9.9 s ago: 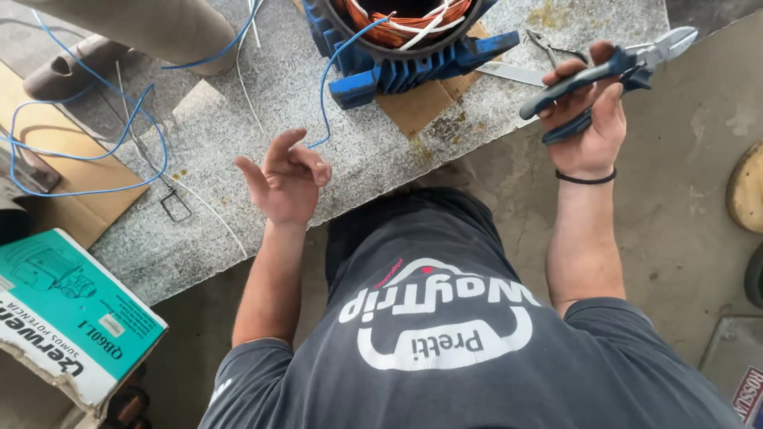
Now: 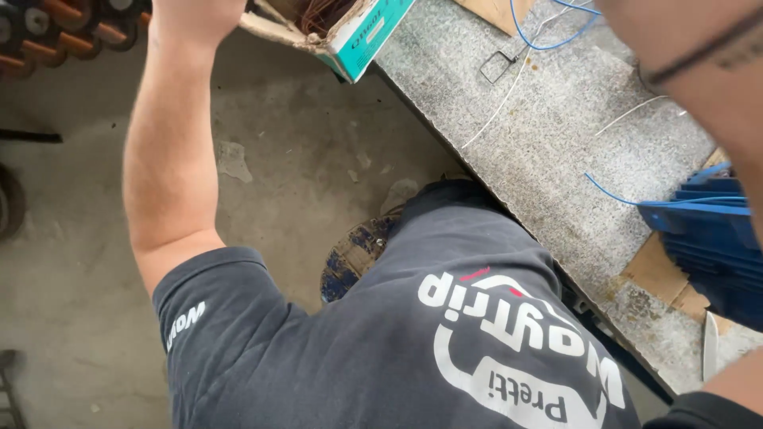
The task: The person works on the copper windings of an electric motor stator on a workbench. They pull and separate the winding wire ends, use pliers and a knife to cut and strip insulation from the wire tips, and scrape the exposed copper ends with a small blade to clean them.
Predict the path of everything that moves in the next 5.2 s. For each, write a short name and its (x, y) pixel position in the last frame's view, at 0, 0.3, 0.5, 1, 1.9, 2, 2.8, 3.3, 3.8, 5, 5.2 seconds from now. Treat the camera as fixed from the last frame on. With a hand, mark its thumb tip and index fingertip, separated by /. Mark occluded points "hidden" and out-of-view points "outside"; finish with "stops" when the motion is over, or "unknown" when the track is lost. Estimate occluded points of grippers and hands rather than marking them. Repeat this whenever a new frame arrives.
blue motor stator with copper windings: (709, 244) (709, 244) (709, 244) (709, 244) (757, 203) outside (748, 249) (734, 247) (734, 239) stops
small steel knife blade: (711, 346) (711, 346) (711, 346) (711, 346) (711, 346) (711, 346) (711, 346) (705, 343) (700, 340) (710, 351) (725, 365)
blue-handled side cutters: hidden outside outside (695, 395) (704, 358) stops

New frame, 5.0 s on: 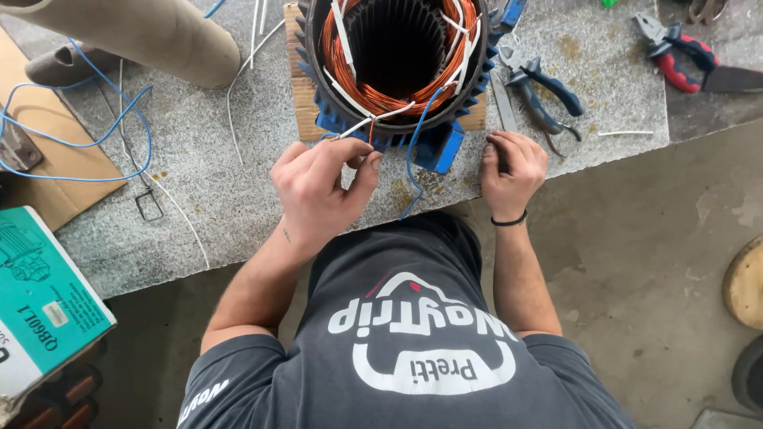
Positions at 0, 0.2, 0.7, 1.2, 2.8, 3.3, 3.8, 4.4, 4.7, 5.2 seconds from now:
small steel knife blade: (504, 110) (516, 104) (517, 91) (484, 136) (492, 152) stops
red and blue handled pliers: (675, 52) (675, 52) (675, 52) (675, 52) (650, 118) (459, 178) (454, 175) (447, 179) (430, 181) (414, 174)
left hand: (376, 150)/(364, 154) (384, 140)/(375, 141) (392, 99)/(407, 124) (348, 128)/(355, 135) (348, 150)/(346, 156) (333, 145)/(319, 151) (325, 138)/(308, 144) (327, 138)/(305, 148) (328, 144)/(312, 149) (333, 149)/(321, 149)
right hand: (488, 143)/(492, 138) (493, 148)/(496, 140) (498, 157)/(518, 120) (484, 165)/(486, 124) (668, 91)/(637, 93) (455, 177)/(435, 146) (443, 178)/(431, 144) (449, 186)/(431, 148) (440, 189)/(414, 153) (429, 189)/(413, 155)

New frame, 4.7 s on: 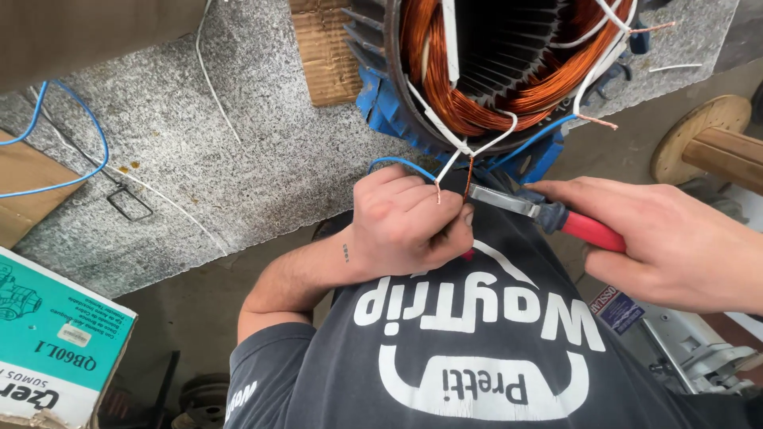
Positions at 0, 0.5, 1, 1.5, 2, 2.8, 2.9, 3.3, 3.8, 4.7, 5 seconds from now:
small steel knife blade: (572, 114) (572, 114) (572, 114) (572, 114) (572, 114) (647, 122) (631, 175) (502, 186) (534, 151) (534, 145) (541, 154)
red and blue handled pliers: (554, 217) (536, 214) (570, 245) (688, 52) (719, 10) stops
left hand: (463, 205)/(445, 217) (470, 213)/(461, 219) (473, 219)/(468, 224) (476, 202)/(479, 200) (488, 182)/(492, 180) (502, 204)/(509, 206) (499, 202)/(505, 204) (490, 195)/(493, 202) (499, 186)/(505, 186) (496, 181)/(501, 176) (498, 182)/(498, 182)
right hand: (591, 257)/(538, 180) (577, 255)/(541, 186) (621, 271)/(560, 220) (669, 88)/(695, 63) (639, 72)/(669, 40) (639, 131)/(656, 130) (631, 177)/(659, 163) (546, 190)/(535, 185) (592, 157)/(566, 147) (609, 158)/(567, 141) (599, 160)/(556, 149)

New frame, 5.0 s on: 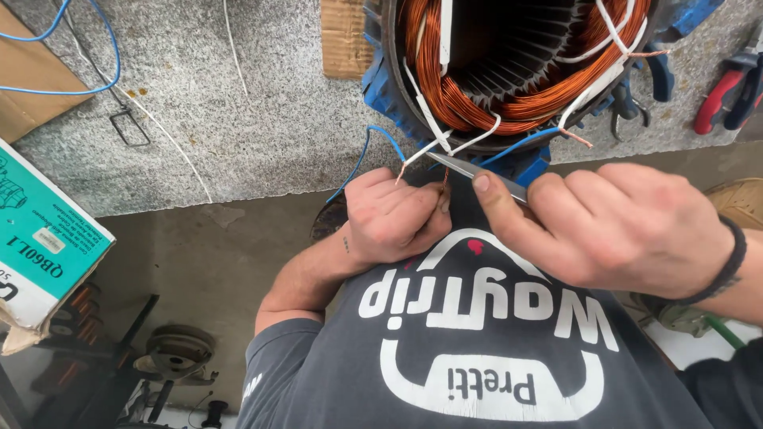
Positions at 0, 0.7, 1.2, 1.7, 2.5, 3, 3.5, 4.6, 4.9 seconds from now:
small steel knife blade: (475, 173) (466, 187) (464, 185) (469, 168) (445, 167) (442, 180) (439, 195) (459, 189) (461, 195)
left hand: (440, 196)/(438, 195) (441, 195)/(438, 193) (440, 193)/(436, 195) (445, 190)/(440, 188) (455, 187)/(438, 195) (432, 213)/(419, 221) (449, 195)/(434, 213) (443, 227)/(439, 238) (445, 229)/(445, 238)
right hand: (531, 194)/(487, 169) (524, 209)/(474, 181) (534, 206)/(482, 181) (535, 201)/(490, 169) (519, 202)/(475, 157) (489, 245)/(517, 247) (546, 238)/(500, 193) (469, 219)/(498, 202) (463, 230)/(499, 224)

